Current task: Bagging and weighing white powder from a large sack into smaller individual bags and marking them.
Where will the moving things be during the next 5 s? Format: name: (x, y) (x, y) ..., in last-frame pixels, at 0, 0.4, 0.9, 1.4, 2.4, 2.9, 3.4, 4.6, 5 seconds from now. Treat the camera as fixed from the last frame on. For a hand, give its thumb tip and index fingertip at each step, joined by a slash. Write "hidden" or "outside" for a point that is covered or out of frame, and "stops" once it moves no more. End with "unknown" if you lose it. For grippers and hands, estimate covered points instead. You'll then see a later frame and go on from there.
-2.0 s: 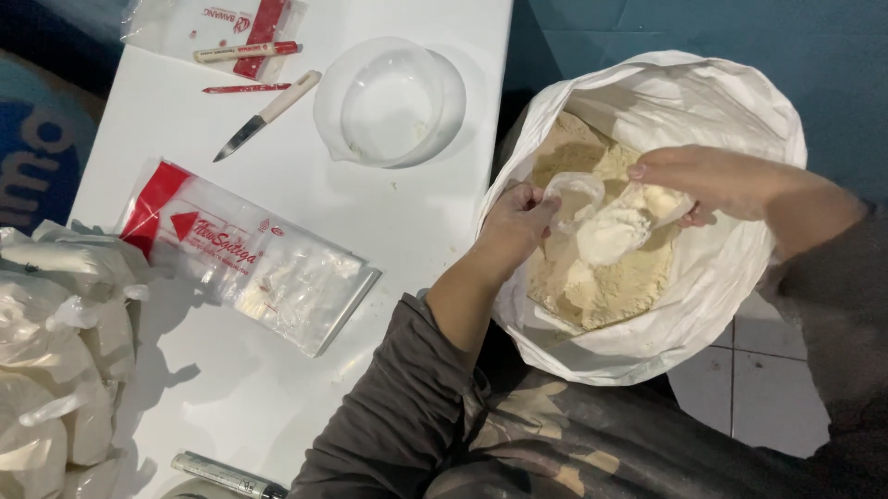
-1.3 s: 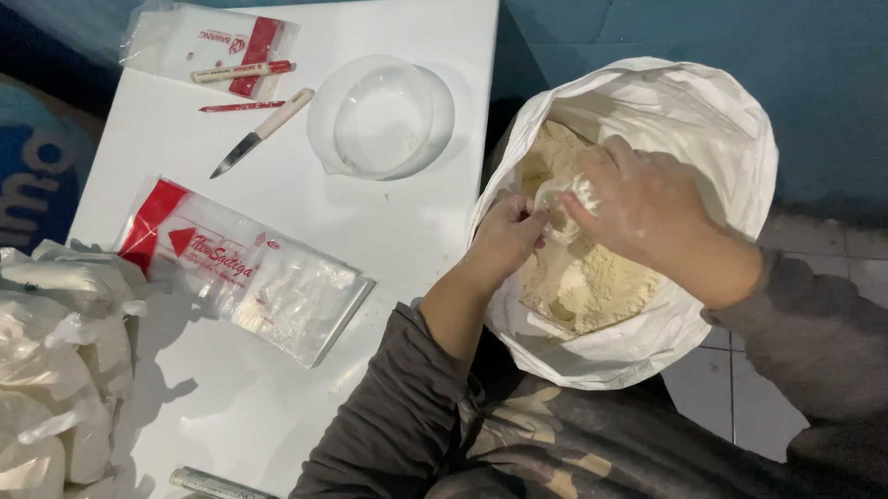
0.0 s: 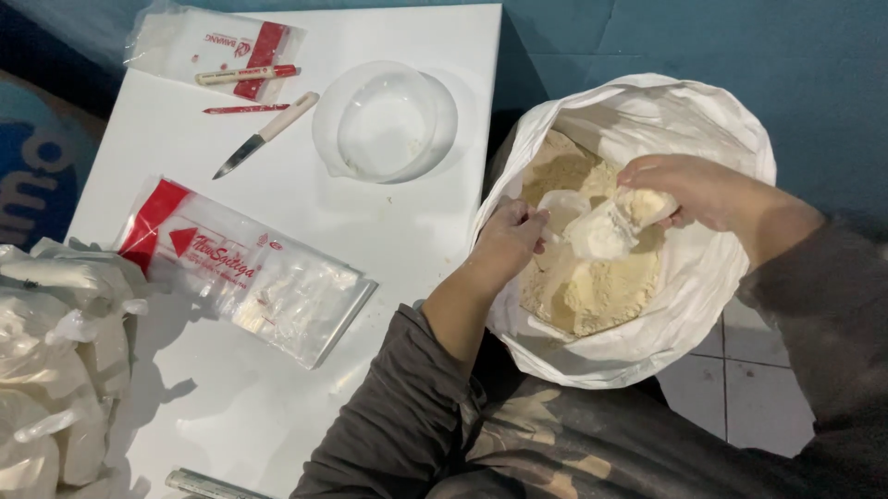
translucent plastic scoop: (620, 222) (576, 203) (571, 215) (608, 180) (600, 262) (589, 198) (598, 180) (576, 288) (610, 238)
left hand: (545, 208)/(535, 232) (541, 215)/(545, 227) (547, 219)/(545, 223) (542, 212)/(538, 223) (545, 219)/(541, 215) (547, 216)/(539, 215) (546, 212)/(534, 218) (544, 211)/(544, 207) (545, 215)/(537, 217)
right hand: (624, 180)/(616, 184) (568, 196)/(586, 181) (563, 202)/(579, 195) (612, 167)/(645, 161) (589, 225)/(592, 226) (580, 171)/(602, 165) (593, 179)/(620, 158) (562, 262)/(568, 260) (609, 193)/(598, 209)

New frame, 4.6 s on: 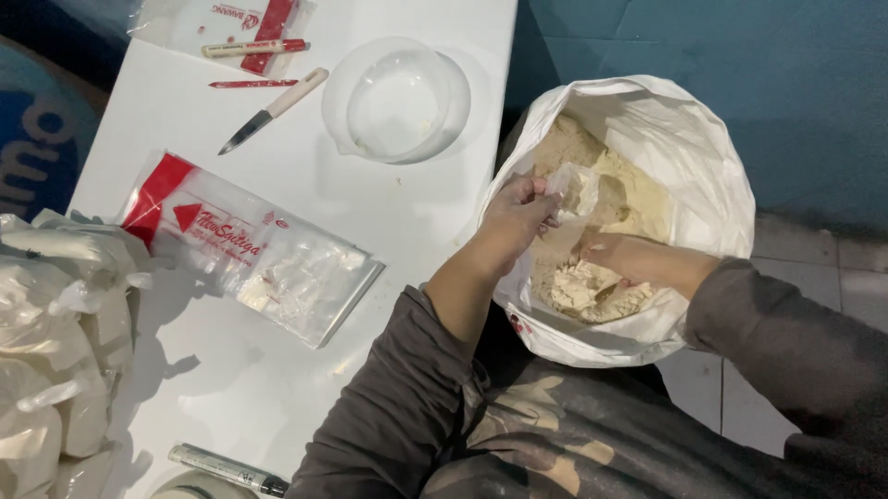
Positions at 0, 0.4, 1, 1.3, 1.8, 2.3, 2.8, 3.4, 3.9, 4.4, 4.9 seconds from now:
translucent plastic scoop: (583, 277) (621, 226) (593, 175) (616, 183) (561, 281) (616, 241) (593, 176) (582, 243) (575, 284) (624, 218) (586, 183)
left hand: (555, 197)/(554, 194) (556, 202)/(548, 203) (560, 203)/(554, 198) (555, 200)/(549, 198) (556, 201)/(551, 200) (553, 204)/(556, 196) (559, 207)/(554, 176) (554, 205)/(554, 189) (560, 202)/(553, 202) (559, 189)/(546, 203) (563, 190)/(554, 195)
right hand: (570, 251)/(575, 250) (623, 180)/(610, 197) (584, 168)/(605, 146) (617, 174)/(644, 152) (549, 273)/(564, 259) (616, 193)/(609, 196) (575, 170)/(594, 159) (575, 258)/(592, 245) (569, 255)/(586, 259) (616, 167)/(608, 178) (579, 176)/(592, 154)

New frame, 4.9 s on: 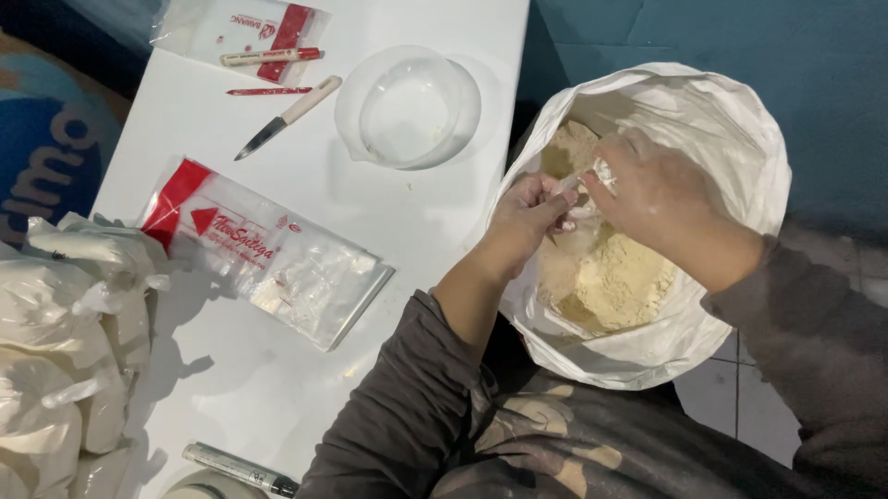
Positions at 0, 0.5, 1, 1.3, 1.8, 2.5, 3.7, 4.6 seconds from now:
small clear plastic bag of powder: (577, 215) (589, 198) (585, 196) (586, 197) (583, 212) (581, 208) (597, 189) (615, 186)
translucent plastic scoop: (597, 184) (589, 248) (584, 287) (602, 265) (621, 172) (645, 177) (619, 276) (619, 276)
left hand: (573, 191)/(564, 196) (571, 189)/(564, 197) (570, 188)/(562, 198) (564, 188)/(564, 197) (563, 180)/(564, 197) (559, 179)/(561, 194) (566, 179)/(565, 186) (623, 242)/(591, 157)
right hand: (589, 177)/(602, 155) (601, 227)/(625, 223) (576, 263)/(591, 249) (598, 224)/(599, 221) (626, 130)/(650, 118) (631, 150)/(686, 141) (606, 220)/(614, 186) (707, 184)/(645, 139)

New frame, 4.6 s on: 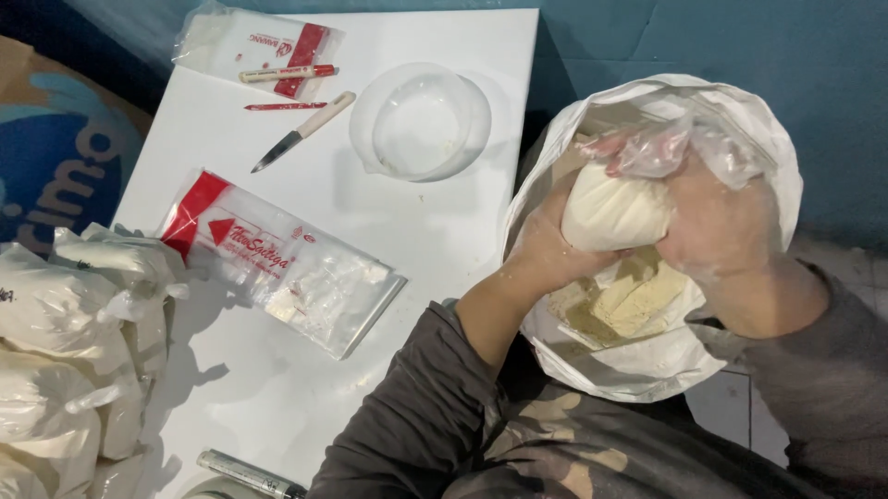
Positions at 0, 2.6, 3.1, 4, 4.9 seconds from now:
small clear plastic bag of powder: (620, 201) outside outside outside outside
left hand: (629, 255)/(596, 173) outside outside outside outside
right hand: (709, 200)/(648, 157) outside outside outside outside

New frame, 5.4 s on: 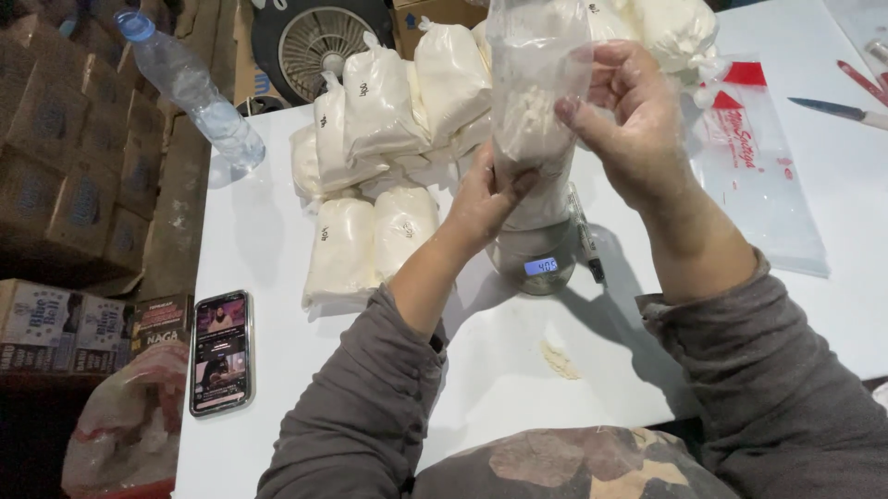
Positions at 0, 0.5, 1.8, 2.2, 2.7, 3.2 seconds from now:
small clear plastic bag of powder: (534, 136) (532, 133) (804, 195) stops
left hand: (534, 172)/(518, 131) (509, 162)/(499, 108) outside outside outside outside
right hand: (561, 104)/(581, 63) (561, 166)/(565, 123) outside outside outside outside

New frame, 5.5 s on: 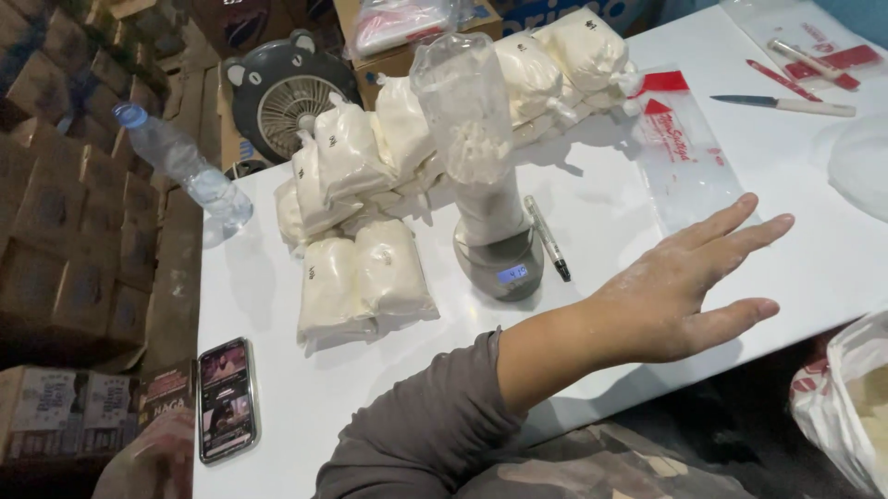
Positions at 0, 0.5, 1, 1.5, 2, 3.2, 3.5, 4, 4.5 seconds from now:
translucent plastic scoop: hidden outside outside (761, 190) (481, 2) (538, 44) (612, 42) outside outside
left hand: (765, 315)/(784, 222) outside outside (738, 184)/(743, 114) (446, 170)/(389, 104) (432, 184)/(419, 125) (484, 251)/(446, 123) outside outside

